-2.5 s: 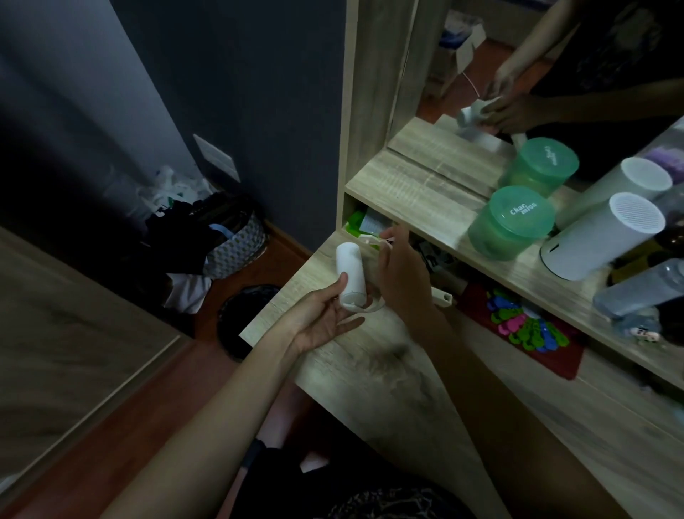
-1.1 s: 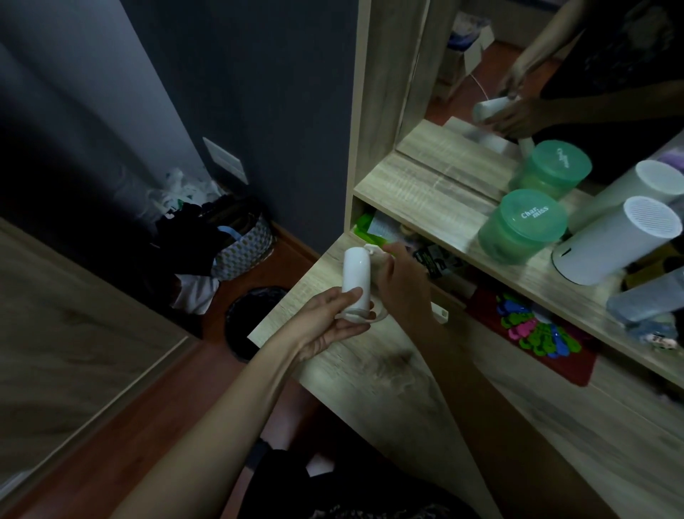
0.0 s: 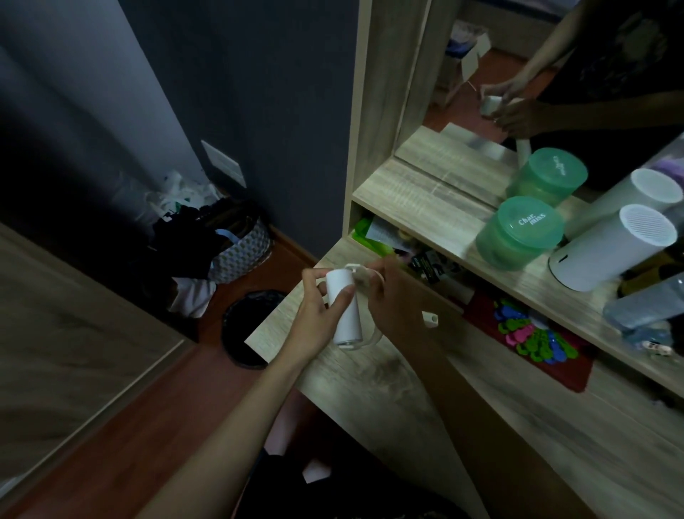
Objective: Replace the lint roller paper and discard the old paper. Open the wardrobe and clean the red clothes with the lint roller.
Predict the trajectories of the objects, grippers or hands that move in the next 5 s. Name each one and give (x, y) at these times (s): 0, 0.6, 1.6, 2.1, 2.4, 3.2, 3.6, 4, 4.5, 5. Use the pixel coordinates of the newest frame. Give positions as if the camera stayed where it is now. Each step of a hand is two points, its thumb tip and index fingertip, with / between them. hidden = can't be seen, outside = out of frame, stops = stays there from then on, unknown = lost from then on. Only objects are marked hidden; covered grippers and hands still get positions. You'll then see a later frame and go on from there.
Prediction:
white lint roller handle: (383, 310) (372, 316) (370, 320) (360, 301) (348, 306) (131, 241) outside outside outside outside
white lint paper roll: (344, 306) (338, 313) (336, 314) (324, 293) (317, 290) (91, 213) outside outside outside outside
wooden sliding wardrobe door: (64, 351) (64, 351) (64, 351) (64, 351) (64, 351) (64, 351) outside outside outside outside
left hand: (350, 288)/(333, 276) (348, 298)/(332, 280) (349, 305)/(336, 288) (334, 280)/(326, 265) (317, 267)/(327, 268) outside outside outside outside outside
right hand: (367, 272)/(371, 275) (365, 278)/(363, 284) (361, 288)/(355, 287) (372, 288)/(368, 308) (354, 309)/(359, 327) (133, 247)/(158, 274) (6, 233)/outside outside outside outside

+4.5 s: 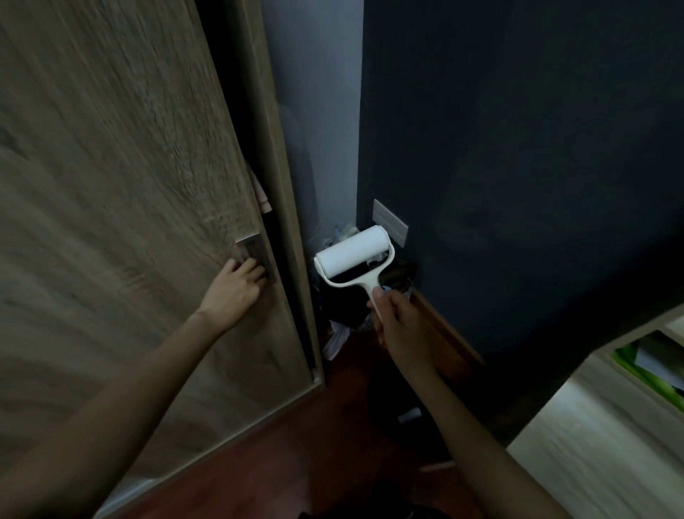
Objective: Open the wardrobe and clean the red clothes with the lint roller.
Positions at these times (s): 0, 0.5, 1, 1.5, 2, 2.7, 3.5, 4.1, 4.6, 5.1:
white lint roller handle: (370, 281) (319, 286) (240, 298) (157, 309) (138, 290) (121, 282) (89, 291) (120, 274) (41, 286) outside
white lint paper roll: (353, 251) (296, 259) (213, 272) (123, 286) (100, 271) (80, 265) (45, 274) (82, 253) outside outside
wooden sliding wardrobe door: (128, 235) outside outside outside outside outside outside hidden hidden hidden
left hand: (253, 286)/(248, 288) (186, 320)/(179, 323) (92, 366)/(88, 368) (10, 372)/outside outside outside outside outside outside unknown
right hand: (374, 289)/(371, 312) (326, 295)/(327, 320) (249, 306)/(251, 328) (162, 315)/(175, 339) (151, 293)/(158, 319) (134, 285)/(140, 310) (104, 296)/(107, 320) (132, 282)/(134, 304) (60, 292)/(60, 318) outside

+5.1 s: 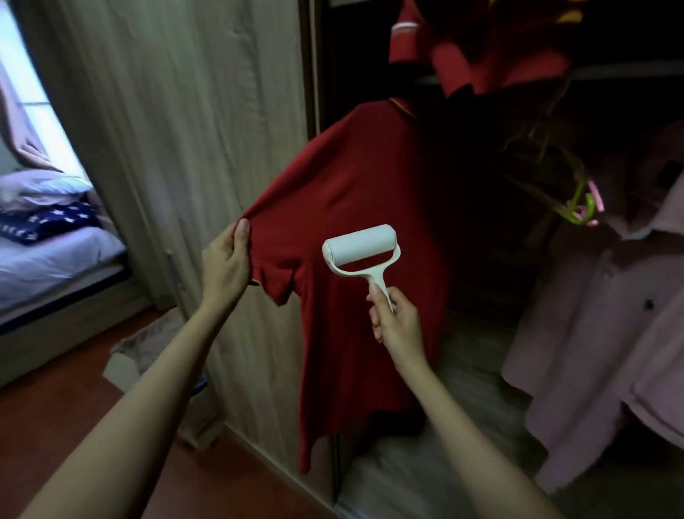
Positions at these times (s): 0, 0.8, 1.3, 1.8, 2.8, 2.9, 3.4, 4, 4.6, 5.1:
white lint roller handle: (375, 274) (313, 193) (313, 196) (292, 226) (300, 256) (301, 247) (302, 221) (301, 213) (319, 241) (343, 239)
white lint paper roll: (360, 244) (301, 161) (301, 163) (280, 196) (291, 228) (293, 219) (293, 190) (291, 183) (311, 212) (335, 211)
red polo shirt: (358, 268) (306, 241) (298, 245) (287, 249) (278, 253) (278, 254) (274, 245) (274, 242) (275, 241) (281, 236)
left hand: (242, 221)/(258, 239) (188, 177)/(194, 183) (190, 184)/(198, 203) (190, 192)/(198, 214) (188, 195)/(197, 221) (188, 197)/(193, 223) (190, 203)/(188, 187) (187, 199)/(181, 183) (182, 192)/(180, 183) (182, 192)/(183, 184)
right hand: (372, 287)/(369, 306) (310, 208)/(314, 229) (312, 213)/(312, 231) (290, 246)/(293, 261) (298, 269)/(298, 286) (299, 261)/(298, 277) (299, 236)/(300, 253) (299, 231)/(299, 247) (316, 249)/(308, 269) (347, 240)/(331, 262)

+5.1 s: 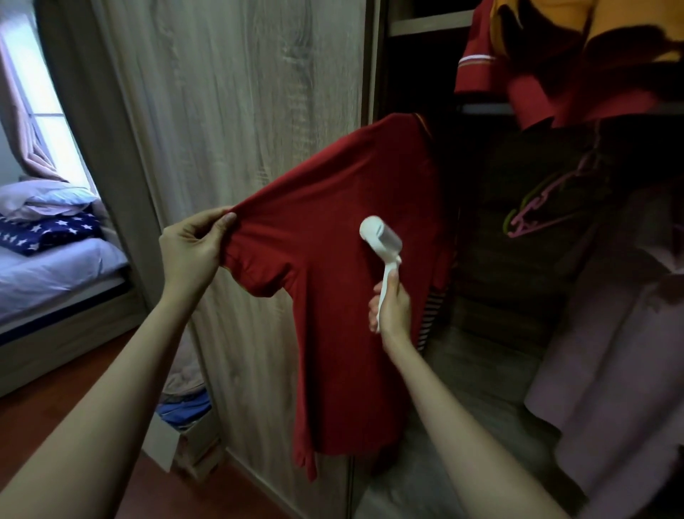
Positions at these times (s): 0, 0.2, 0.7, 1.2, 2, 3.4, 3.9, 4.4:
white lint roller handle: (389, 266) (409, 227) (420, 224) (407, 209) (346, 270) (350, 362) (354, 377) (349, 367)
white lint paper roll: (382, 238) (403, 199) (419, 199) (400, 176) (330, 242) (349, 334) (350, 349) (347, 339)
left hand: (233, 215)/(232, 207) (232, 215)/(231, 206) (232, 216)/(233, 209) (231, 217)/(231, 210) (231, 222)/(231, 215) (239, 225)/(241, 221) (239, 230)/(239, 226) (240, 234)/(240, 228)
right hand: (393, 268)/(375, 290) (414, 228)/(394, 250) (426, 226)/(406, 244) (410, 212)/(393, 233) (349, 285)/(355, 281) (343, 380)/(348, 389) (347, 393)/(353, 403) (343, 384)/(348, 391)

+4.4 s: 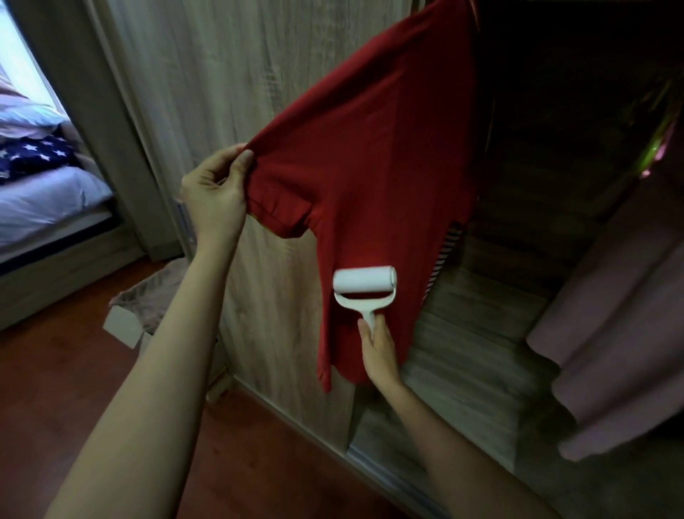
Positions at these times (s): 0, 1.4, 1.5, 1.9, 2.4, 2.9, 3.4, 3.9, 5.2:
white lint roller handle: (367, 307) (411, 234) (424, 194) (420, 234) (439, 199) (434, 217) (415, 273) (406, 279) (363, 169)
white lint paper roll: (364, 279) (405, 199) (421, 153) (419, 202) (440, 174) (432, 194) (414, 246) (407, 249) (350, 126)
left hand: (249, 154)/(248, 146) (249, 149)/(248, 140) (250, 149)/(248, 140) (248, 146)/(246, 136) (248, 143)/(244, 132) (249, 140)/(245, 133) (253, 145)/(247, 134) (253, 149)/(249, 140) (252, 155)/(251, 146)
right hand: (361, 324)/(364, 331) (411, 242)/(391, 261) (421, 207)/(401, 224) (418, 241)/(399, 257) (431, 208)/(415, 216) (430, 227)/(415, 235) (410, 286)/(399, 288) (397, 295)/(390, 297) (366, 200)/(379, 185)

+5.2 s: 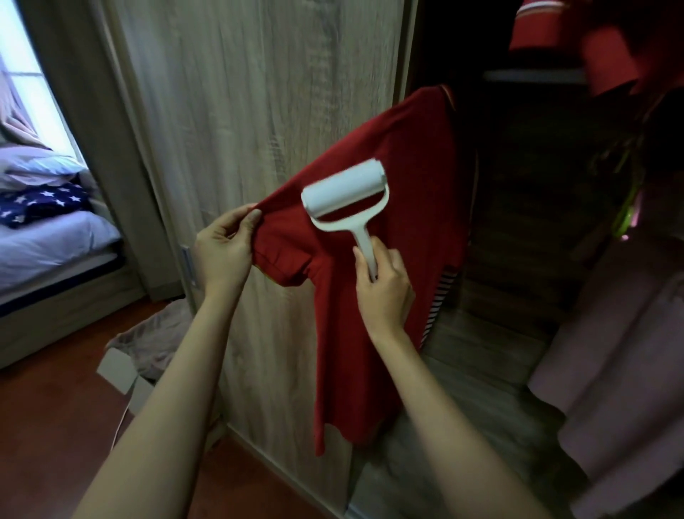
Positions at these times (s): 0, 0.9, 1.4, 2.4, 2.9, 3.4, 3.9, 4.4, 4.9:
white lint roller handle: (356, 224) (436, 190) (473, 138) (413, 312) (471, 334) (551, 398) outside hidden hidden
white lint paper roll: (344, 187) (426, 159) (467, 106) (407, 289) (458, 305) (534, 360) outside hidden hidden
red polo shirt: (374, 251) (381, 266) (382, 266) (386, 253) (412, 260) (452, 271) (447, 316) hidden hidden
left hand: (256, 212)/(255, 204) (265, 229)/(261, 218) (266, 229)/(260, 216) (274, 240)/(270, 231) (336, 296)/(336, 286) (411, 344)/(417, 345) (586, 489)/(601, 483) unknown
right hand: (359, 252)/(371, 238) (433, 210)/(420, 218) (466, 151)/(451, 166) (410, 327)/(400, 335) (470, 352)/(456, 357) (550, 421)/(536, 424) outside unknown

